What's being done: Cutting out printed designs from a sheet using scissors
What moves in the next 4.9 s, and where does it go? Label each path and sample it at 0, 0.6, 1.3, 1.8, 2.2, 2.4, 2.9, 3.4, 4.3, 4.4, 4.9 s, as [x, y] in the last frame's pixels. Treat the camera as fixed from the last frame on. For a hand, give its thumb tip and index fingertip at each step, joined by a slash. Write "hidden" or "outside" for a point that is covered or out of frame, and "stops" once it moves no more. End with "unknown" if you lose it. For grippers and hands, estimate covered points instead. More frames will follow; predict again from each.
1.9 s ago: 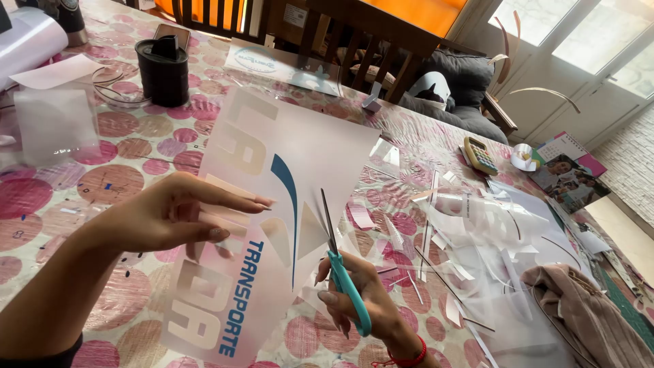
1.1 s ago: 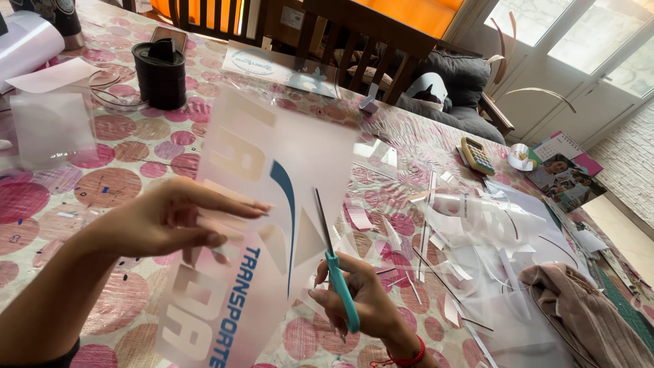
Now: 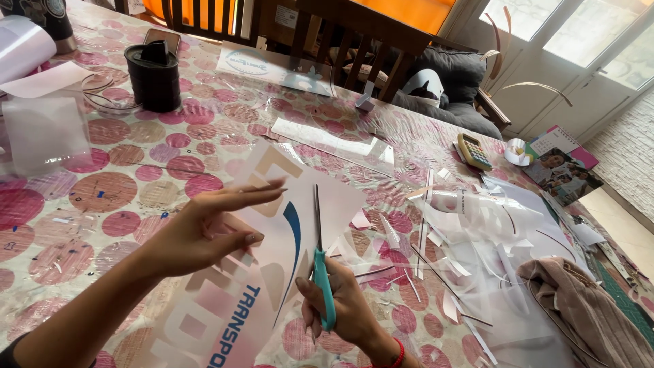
teal-handled scissors: [320, 258] [329, 251] [351, 241] [369, 237] [384, 233] [392, 231] [438, 232] [427, 231] [432, 229] [446, 231] [432, 230]
translucent Transporte La Nilda logo sheet: [261, 264] [257, 259] [156, 108] outside outside hidden hidden hidden hidden hidden hidden
translucent Transporte La Nilda logo sheet: hidden hidden [285, 199] [285, 199] [285, 199] [285, 199] [285, 199] [282, 203] [313, 155] [320, 167] [321, 195]
left hand: [259, 238]/[280, 196] [255, 230]/[267, 175] [131, 137]/[138, 74] outside outside outside [260, 177]/[240, 135] [215, 144]/[220, 146] [204, 173]/[214, 167] [210, 183]/[221, 176] [247, 289]/[256, 200]
right hand: [295, 279]/[309, 289] [305, 273]/[312, 278] [330, 264]/[334, 261] unknown

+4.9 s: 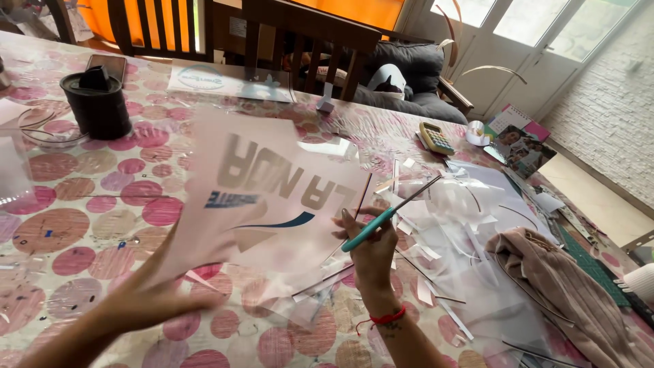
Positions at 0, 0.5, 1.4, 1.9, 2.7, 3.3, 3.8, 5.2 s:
teal-handled scissors: [388, 215] [361, 216] [297, 249] [300, 248] [311, 243] [318, 239] [328, 237] [327, 241]
translucent Transporte La Nilda logo sheet: [268, 194] [225, 208] [151, 155] [144, 150] [160, 153] [172, 159] [185, 171] [140, 145]
left hand: [206, 300]/[208, 209] [200, 247]/[212, 246] [177, 213]/[189, 195] [175, 216]/[185, 194] [185, 225]/[196, 203] [190, 229]/[205, 210] [197, 240]/[217, 227] [145, 197]/[157, 194]
right hand: [344, 214]/[357, 211] [341, 217]/[336, 206] [291, 267]/[272, 263] [280, 270]/[279, 265] [286, 265]/[290, 267] [292, 259]/[294, 264] [299, 254]/[305, 260] [304, 266]/[316, 270]

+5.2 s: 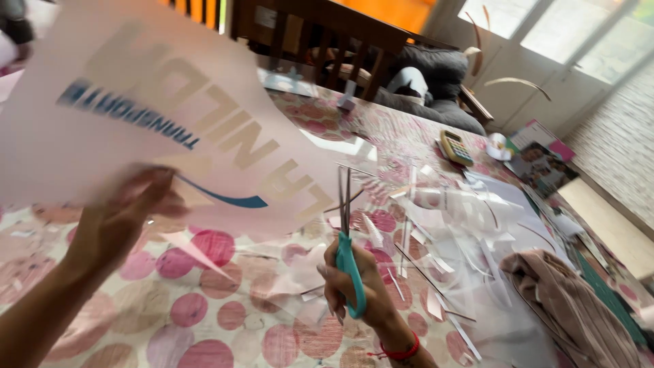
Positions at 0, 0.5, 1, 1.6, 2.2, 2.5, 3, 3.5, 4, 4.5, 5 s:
teal-handled scissors: [344, 243] [314, 266] [316, 262] [317, 262] [309, 240] [313, 233] [319, 234] [315, 230] [317, 231] [319, 228] [319, 225]
translucent Transporte La Nilda logo sheet: [174, 128] [180, 150] [182, 147] [193, 159] [182, 145] [178, 142] [189, 150] [201, 164] [218, 177] [223, 185] [238, 202]
left hand: [167, 180]/[178, 178] [155, 172]/[162, 175] [158, 178]/[167, 176] [165, 185]/[174, 183] [156, 181]/[169, 176] [152, 176]/[165, 172] [162, 185]/[175, 181] [176, 194]/[190, 191] [191, 208]/[206, 202] [199, 213]/[215, 210] [215, 228]/[230, 226]
right hand: [320, 267]/[331, 272] [303, 300]/[314, 297] [299, 296]/[317, 297] [298, 292]/[317, 295] [313, 275]/[321, 259] [326, 263]/[332, 258] [330, 264]/[337, 258] [330, 267]/[344, 243] [331, 265]/[342, 245] [325, 264]/[339, 246] [325, 263]/[339, 245]

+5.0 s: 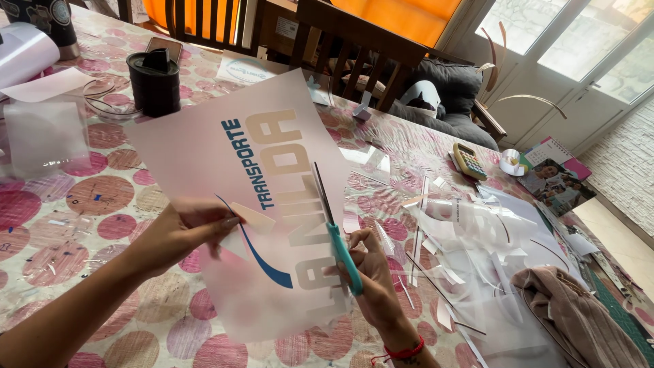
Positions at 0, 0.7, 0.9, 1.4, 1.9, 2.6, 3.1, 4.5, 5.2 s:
teal-handled scissors: [333, 229] [338, 228] [340, 227] [343, 224] [357, 219] [340, 239] [342, 242] [390, 209] [370, 198]
translucent Transporte La Nilda logo sheet: [257, 202] [272, 225] [274, 230] [279, 245] [272, 241] [213, 250] [209, 255] [332, 183] [317, 158]
left hand: [234, 226]/[249, 225] [248, 243]/[253, 249] [250, 247]/[251, 256] [255, 257]/[255, 267] [237, 236]/[246, 239] [204, 221]/[194, 237] [202, 226]/[199, 239] [213, 286]/[262, 198] [285, 228]/[317, 247]
right hand: [337, 266]/[351, 249] [337, 263]/[351, 252] [340, 263]/[351, 252] [340, 260]/[355, 251] [352, 256]/[359, 249] [354, 268]/[358, 259] [353, 273]/[367, 268] [384, 239]/[388, 233] [364, 232]/[366, 228]

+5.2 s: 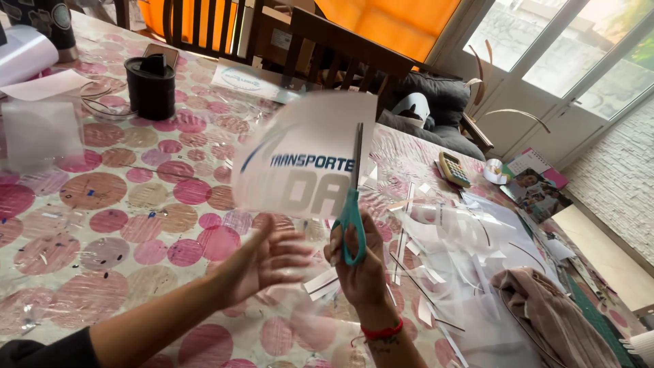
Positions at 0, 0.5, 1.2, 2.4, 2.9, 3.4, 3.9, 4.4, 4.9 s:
teal-handled scissors: [354, 196] [328, 220] [309, 228] [320, 227] [326, 224] [333, 221] [335, 219] [337, 218] [330, 226]
translucent Transporte La Nilda logo sheet: [305, 158] [197, 161] [238, 160] [243, 139] [255, 155] [267, 169] [272, 177] [273, 183] [266, 190]
left hand: [273, 224]/[304, 245] [164, 192]/[210, 131] [212, 178]/[208, 148] [223, 188]/[228, 154] [233, 197]/[239, 165] [244, 208]/[252, 177] [247, 212]/[256, 182] [245, 213]/[257, 185] [228, 182]/[240, 182]
right hand: [348, 228]/[350, 225] [319, 250]/[328, 257] [313, 251]/[316, 257] [322, 254]/[331, 265] [326, 251]/[330, 263] [332, 248]/[335, 261] [330, 251]/[336, 261] [328, 255]/[340, 262] [333, 255]/[341, 263]

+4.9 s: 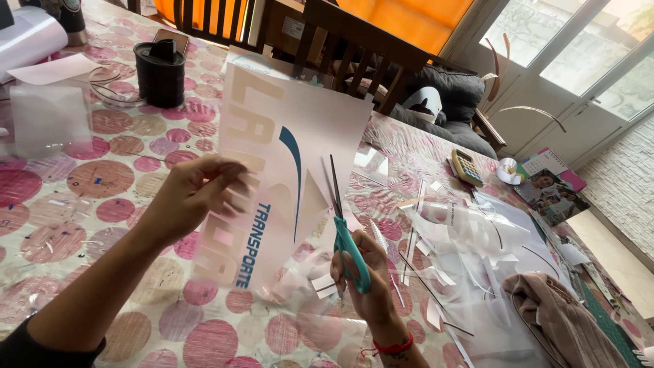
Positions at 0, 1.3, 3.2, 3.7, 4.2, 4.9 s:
teal-handled scissors: [340, 224] [342, 226] hidden hidden [377, 219] hidden
translucent Transporte La Nilda logo sheet: [276, 184] [288, 220] outside outside outside hidden
left hand: [237, 174]/[249, 175] [256, 205]/[268, 202] outside outside [88, 39]/outside [288, 113]/[280, 113]

